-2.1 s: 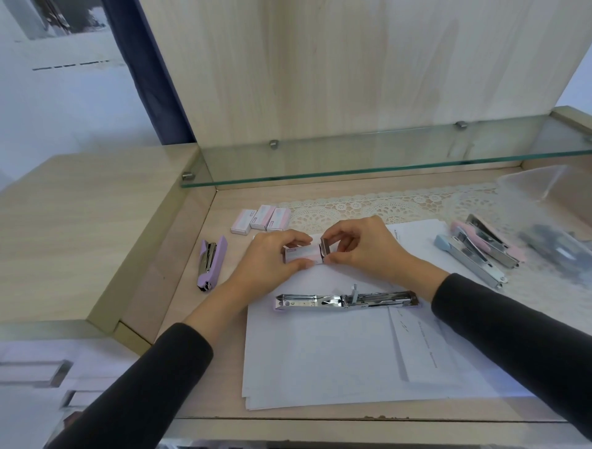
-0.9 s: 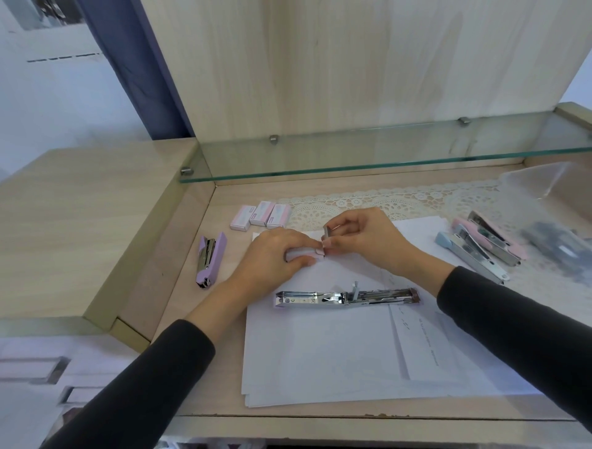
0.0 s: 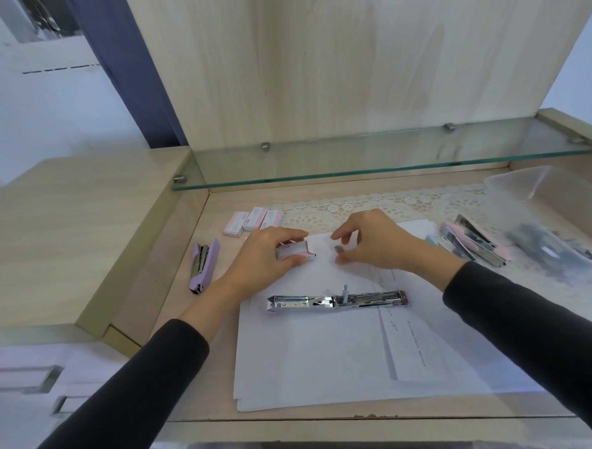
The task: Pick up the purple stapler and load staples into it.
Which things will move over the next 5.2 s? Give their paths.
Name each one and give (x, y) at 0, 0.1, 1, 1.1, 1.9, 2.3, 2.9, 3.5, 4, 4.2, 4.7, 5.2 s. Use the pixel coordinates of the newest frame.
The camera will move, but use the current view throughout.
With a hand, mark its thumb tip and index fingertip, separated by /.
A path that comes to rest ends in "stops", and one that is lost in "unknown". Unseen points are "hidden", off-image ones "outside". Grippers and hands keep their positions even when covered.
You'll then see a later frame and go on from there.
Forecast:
small pink and white staple box: (294, 250) (295, 249) (296, 243) (296, 243) (296, 250) (300, 240) (303, 226) (301, 231) stops
strip of metal staples: (339, 250) (340, 251) (342, 257) (342, 257) (342, 257) (342, 257) (337, 251) (363, 265) (366, 288) (365, 297) hidden hidden
left hand: (306, 255)/(306, 230) (309, 257)/(307, 230) (304, 248)/(300, 222) (302, 249)/(299, 223) (304, 256)/(303, 231) (307, 242)/(306, 221) (308, 225)/(305, 215) (343, 313)/(333, 291) (327, 306)/(328, 293) stops
right hand: (333, 257)/(329, 234) (321, 253)/(319, 230) (318, 249)/(316, 239) (317, 250)/(315, 240) (313, 258)/(314, 245) (320, 247)/(319, 231) (341, 246)/(339, 250) (368, 264)/(359, 260) (372, 282)/(361, 281) (368, 293)/(359, 292) (365, 297)/(358, 294) (365, 302)/(362, 297)

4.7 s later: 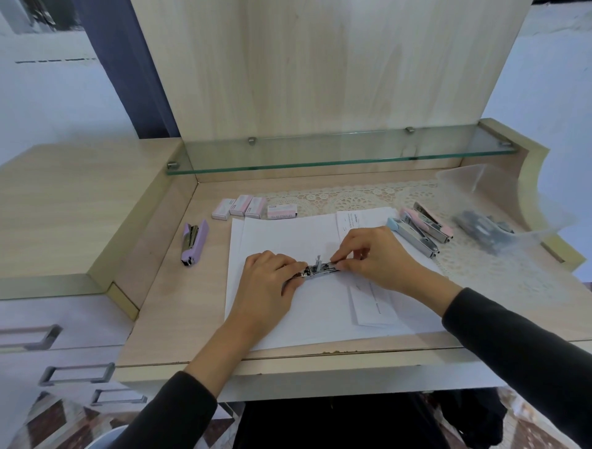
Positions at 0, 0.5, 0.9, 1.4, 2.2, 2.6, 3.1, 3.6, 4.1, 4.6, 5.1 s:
light purple stapler: (313, 270) (313, 270) (311, 270) (310, 270) (311, 269) (306, 267) (315, 247) (299, 245) (286, 246) (304, 252) (304, 254)
left hand: (302, 272)/(306, 266) (302, 272)/(305, 265) (300, 270)/(304, 265) (297, 272)/(302, 265) (297, 270)/(300, 262) (270, 270)/(279, 245) (320, 251)/(313, 222) (308, 247)/(304, 225) (296, 248)/(292, 226) (312, 261)/(306, 238) (312, 263)/(307, 240)
right hand: (335, 265)/(329, 261) (335, 269)/(333, 266) (344, 270)/(340, 267) (341, 259)/(340, 254) (346, 272)/(333, 264) (346, 269)/(347, 264) (337, 256)/(334, 243) (351, 271)/(359, 253) (336, 269)/(333, 240) (314, 255)/(304, 221) (317, 258)/(305, 230)

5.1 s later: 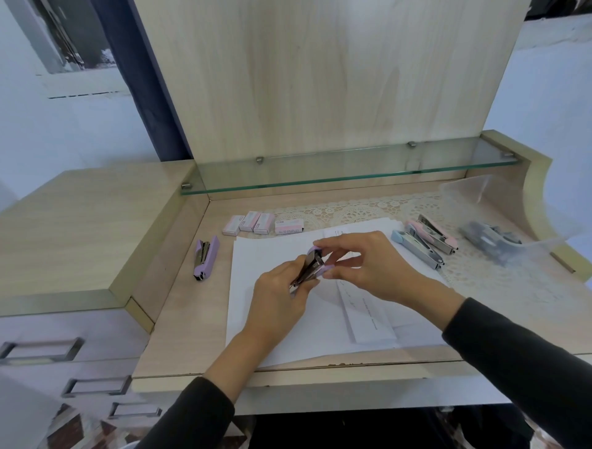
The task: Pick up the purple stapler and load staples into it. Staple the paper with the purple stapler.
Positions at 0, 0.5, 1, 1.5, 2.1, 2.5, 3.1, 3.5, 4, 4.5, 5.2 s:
light purple stapler: (309, 268) (334, 266) (395, 249) (417, 266) (390, 288) (390, 295) (407, 258) (396, 270) (394, 265) stops
white paper sheet with folded edge: (310, 295) (310, 295) (310, 295) (305, 299) (300, 304) (303, 291) (304, 259) stops
left hand: (317, 276)/(313, 254) (329, 272)/(329, 255) (333, 245)/(333, 237) (358, 275)/(372, 259) (354, 276)/(347, 235) (340, 251)/(325, 208) (337, 195)/(331, 192) (343, 189)/(331, 191) (345, 187)/(338, 188) stops
right hand: (321, 271)/(310, 245) (335, 250)/(339, 245) (392, 222)/(392, 227) (400, 244)/(392, 257) (369, 289)/(363, 279) (371, 298)/(363, 284) (385, 261)/(381, 247) (368, 271)/(375, 265) (367, 268)/(385, 265) (366, 268)/(391, 265) (365, 270)/(397, 268)

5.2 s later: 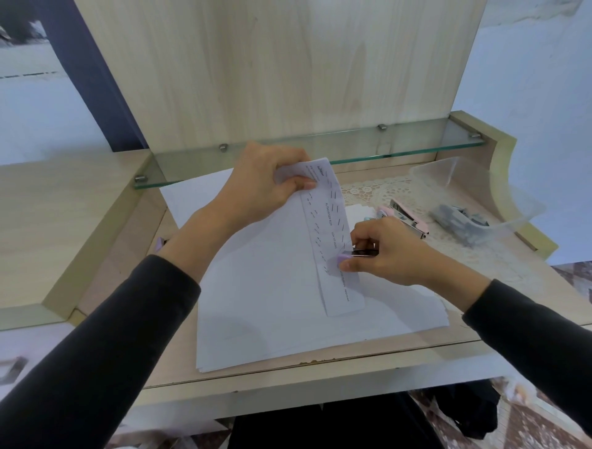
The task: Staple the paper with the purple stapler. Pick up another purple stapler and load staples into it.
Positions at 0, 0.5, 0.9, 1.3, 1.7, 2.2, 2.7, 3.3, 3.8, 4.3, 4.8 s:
light purple stapler: (360, 254) (362, 258) (360, 256) (355, 253) (361, 257) (400, 242) (402, 248) (371, 239) (377, 232) (388, 246) (388, 246)
white paper sheet with folded edge: (268, 253) (261, 252) (262, 255) (258, 252) (263, 251) (275, 271) (281, 290) stops
left hand: (311, 175)/(302, 178) (308, 174)/(302, 175) (310, 177)/(300, 179) (308, 174)/(300, 178) (306, 178)/(294, 178) (318, 211)/(312, 171) (341, 282)/(347, 268) (344, 285)/(340, 269) (336, 275)/(336, 257) (245, 273)/(221, 250) (222, 265)/(213, 249)
right hand: (335, 261)/(367, 257) (338, 270)/(343, 257) (334, 266)/(355, 258) (332, 261)/(359, 258) (338, 267)/(344, 258) (381, 229)/(381, 247) (390, 247)/(377, 238) (355, 228)/(386, 245) (364, 223)/(371, 210) (329, 278)/(318, 252) (324, 272)/(318, 244)

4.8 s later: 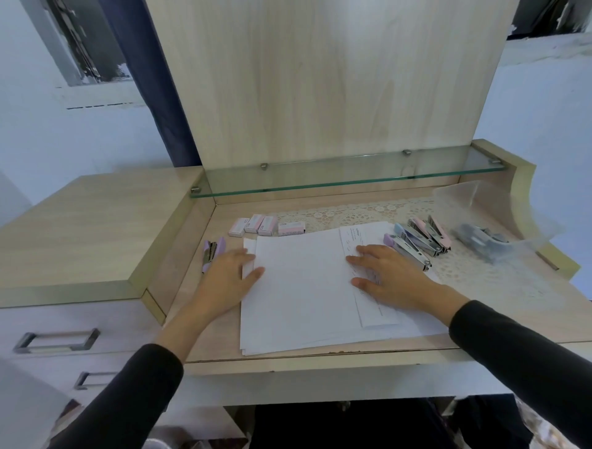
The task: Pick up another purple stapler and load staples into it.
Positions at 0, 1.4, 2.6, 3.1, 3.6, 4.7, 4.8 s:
purple stapler: (213, 254) (312, 252) (326, 267) (325, 267) (326, 273) (335, 279) (336, 279)
left hand: (260, 265)/(252, 252) (319, 271)/(310, 244) (328, 260)/(324, 252) (328, 259)/(323, 252) (317, 260)/(317, 253) (332, 272)/(364, 257) (331, 272)/(364, 257)
right hand: (351, 277)/(345, 253) (337, 253)/(335, 238) (334, 261)/(328, 252) (334, 260)/(329, 252) (344, 262)/(340, 255) (362, 277)/(358, 268) (362, 277)/(358, 268)

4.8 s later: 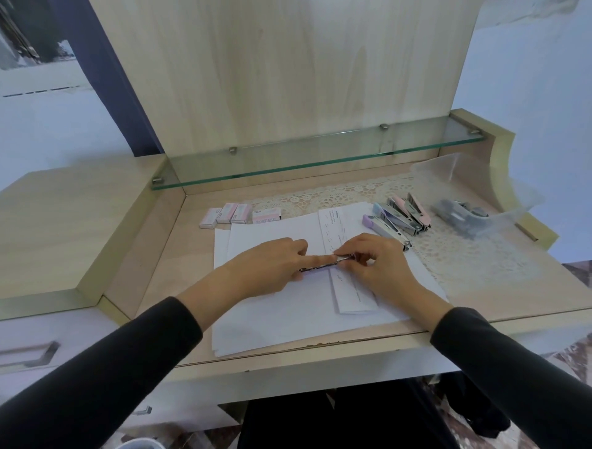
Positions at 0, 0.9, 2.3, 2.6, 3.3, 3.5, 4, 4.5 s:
purple stapler: (314, 267) (313, 265) (302, 266) (299, 267) (295, 269) stops
left hand: (308, 260)/(341, 242) (320, 269)/(313, 263) (285, 274)/(289, 261) stops
right hand: (341, 263)/(336, 254) (336, 265)/(335, 256) (337, 261)/(330, 255) (320, 265)/(311, 260) (312, 263)/(313, 267) (310, 262)/(313, 265) (308, 264)/(309, 267) (308, 259)/(323, 254)

